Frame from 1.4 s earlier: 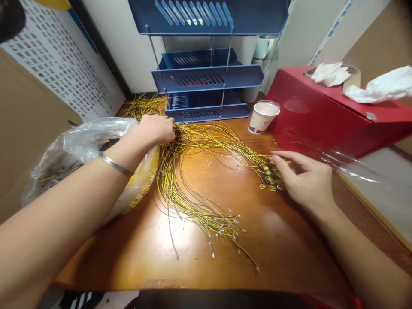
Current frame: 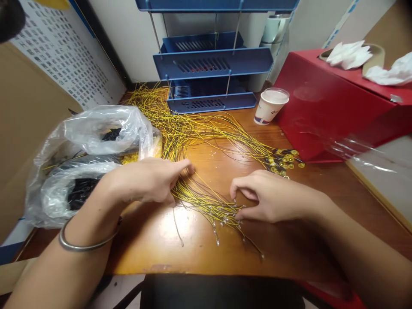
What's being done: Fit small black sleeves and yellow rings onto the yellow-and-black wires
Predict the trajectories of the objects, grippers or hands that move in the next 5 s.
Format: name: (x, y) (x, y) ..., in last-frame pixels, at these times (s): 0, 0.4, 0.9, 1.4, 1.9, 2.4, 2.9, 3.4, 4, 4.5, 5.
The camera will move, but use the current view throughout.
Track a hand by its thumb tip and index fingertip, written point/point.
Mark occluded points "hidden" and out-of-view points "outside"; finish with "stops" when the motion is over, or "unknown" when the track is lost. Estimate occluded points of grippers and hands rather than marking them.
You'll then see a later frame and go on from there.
yellow-and-black wire with bare LED tip: (211, 188) (214, 188) (235, 196) (235, 189) (229, 175) (237, 171) (239, 162) (245, 161) (248, 158) stops
left hand: (173, 201)/(191, 177) (184, 190)/(192, 178) (228, 189)/(223, 188) (231, 190)/(229, 194) (229, 177)/(225, 186) (238, 174)/(236, 180) (238, 170)/(240, 174) (235, 174)/(236, 180) (234, 173)/(239, 176) (233, 174)/(235, 180) (232, 173)/(233, 178)
right hand: (237, 216)/(239, 203) (244, 207)/(245, 206) (251, 206)/(264, 211) (232, 196)/(240, 197) (228, 179)/(229, 174) (238, 168)/(238, 171) (241, 161)/(244, 166) (260, 148)/(258, 155) (239, 165)/(234, 177) (275, 141)/(269, 157) (270, 145)/(252, 155)

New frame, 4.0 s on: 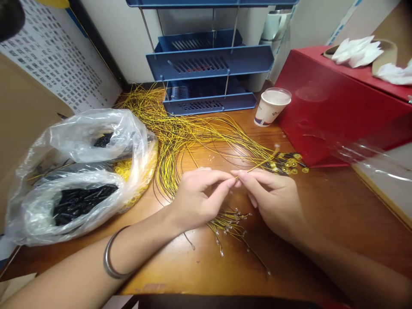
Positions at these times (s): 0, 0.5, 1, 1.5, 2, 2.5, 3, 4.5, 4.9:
left hand: (233, 182)/(239, 186) (233, 183)/(235, 190) (231, 182)/(232, 187) (232, 183)/(234, 187) (231, 181)/(232, 185) (233, 183)/(234, 187) (231, 183)/(233, 190) (233, 182)/(234, 185) (228, 182)/(228, 191)
right hand: (238, 174)/(233, 187) (277, 148)/(272, 165) (273, 152)/(252, 163) (276, 143)/(269, 155) (284, 140)/(250, 152) (263, 156)/(245, 173) (276, 140)/(272, 163) (258, 152)/(250, 166) (282, 144)/(275, 153)

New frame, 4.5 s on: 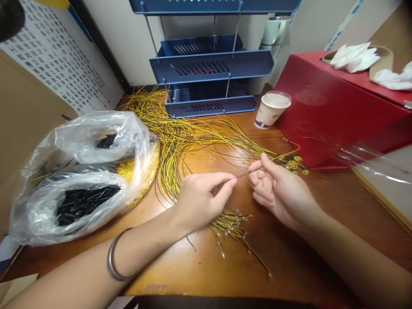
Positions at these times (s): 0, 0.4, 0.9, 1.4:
yellow-and-black wire with bare LED tip: (247, 174) (247, 170) (245, 161) (246, 163)
left hand: (235, 184)/(236, 186) (230, 184)/(230, 193) (226, 186)/(222, 197) (226, 186)/(224, 196)
right hand: (260, 154)/(251, 168) (283, 147)/(276, 155) (279, 147)/(274, 153) (277, 143)/(285, 155)

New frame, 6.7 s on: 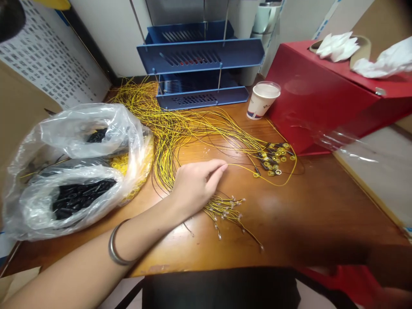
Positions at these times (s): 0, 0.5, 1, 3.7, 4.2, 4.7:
yellow-and-black wire with bare LED tip: (245, 167) (241, 167) (228, 158) (242, 161) stops
left hand: (225, 168)/(227, 168) (224, 169)/(226, 171) (217, 160)/(212, 175) (222, 165)/(221, 174) (222, 164)/(221, 173) (224, 163)/(218, 178)

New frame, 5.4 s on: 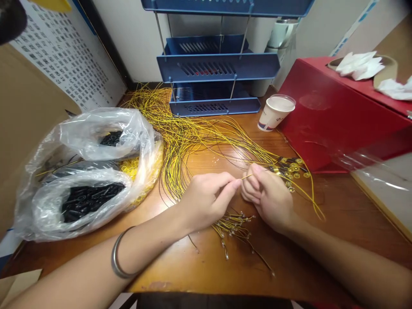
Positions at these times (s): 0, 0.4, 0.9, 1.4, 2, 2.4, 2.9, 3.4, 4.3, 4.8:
yellow-and-black wire with bare LED tip: (245, 177) (242, 181) (241, 167) (237, 164) (241, 183) (236, 154) (237, 164) (242, 165) (241, 157) (246, 162)
left hand: (238, 184)/(235, 196) (238, 188)/(238, 197) (223, 177)/(212, 194) (232, 176)/(215, 196) (236, 177)/(236, 185) (204, 148)/(203, 157) (209, 157)/(213, 164) (221, 161)/(226, 162) (227, 161)/(219, 149) (228, 164)/(229, 152)
right hand: (251, 164)/(258, 190) (241, 171)/(251, 196) (280, 156)/(267, 161) (272, 155)/(270, 191) (256, 168)/(253, 198) (298, 143)/(289, 145) (283, 143)/(281, 148) (277, 147)/(258, 147) (265, 148)/(261, 149) (295, 143)/(269, 151)

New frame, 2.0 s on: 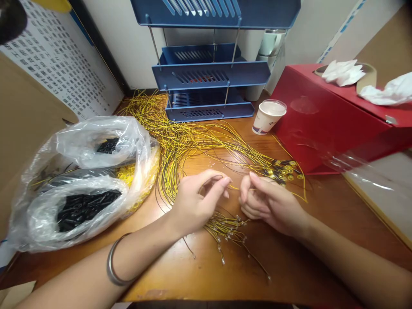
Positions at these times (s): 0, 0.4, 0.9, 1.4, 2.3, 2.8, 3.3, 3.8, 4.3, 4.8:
yellow-and-black wire with bare LED tip: (234, 188) (229, 159) (231, 169) (236, 169) (235, 162) (239, 166) (243, 176) (252, 174) (249, 189) (254, 182)
left hand: (230, 182)/(230, 190) (198, 155)/(198, 163) (202, 164)/(206, 170) (215, 167)/(220, 167) (220, 167)/(213, 154) (222, 170)/(222, 157) (215, 203)/(224, 159) (231, 199)/(244, 159) (242, 194)/(237, 206) (243, 191)/(248, 188)
right hand: (248, 173)/(245, 202) (288, 147)/(280, 149) (276, 147)/(273, 152) (270, 151)/(252, 151) (258, 152)/(254, 154) (285, 147)/(261, 156) (301, 139)/(279, 149) (262, 158)/(253, 175) (256, 161)/(257, 184) (278, 153)/(271, 154)

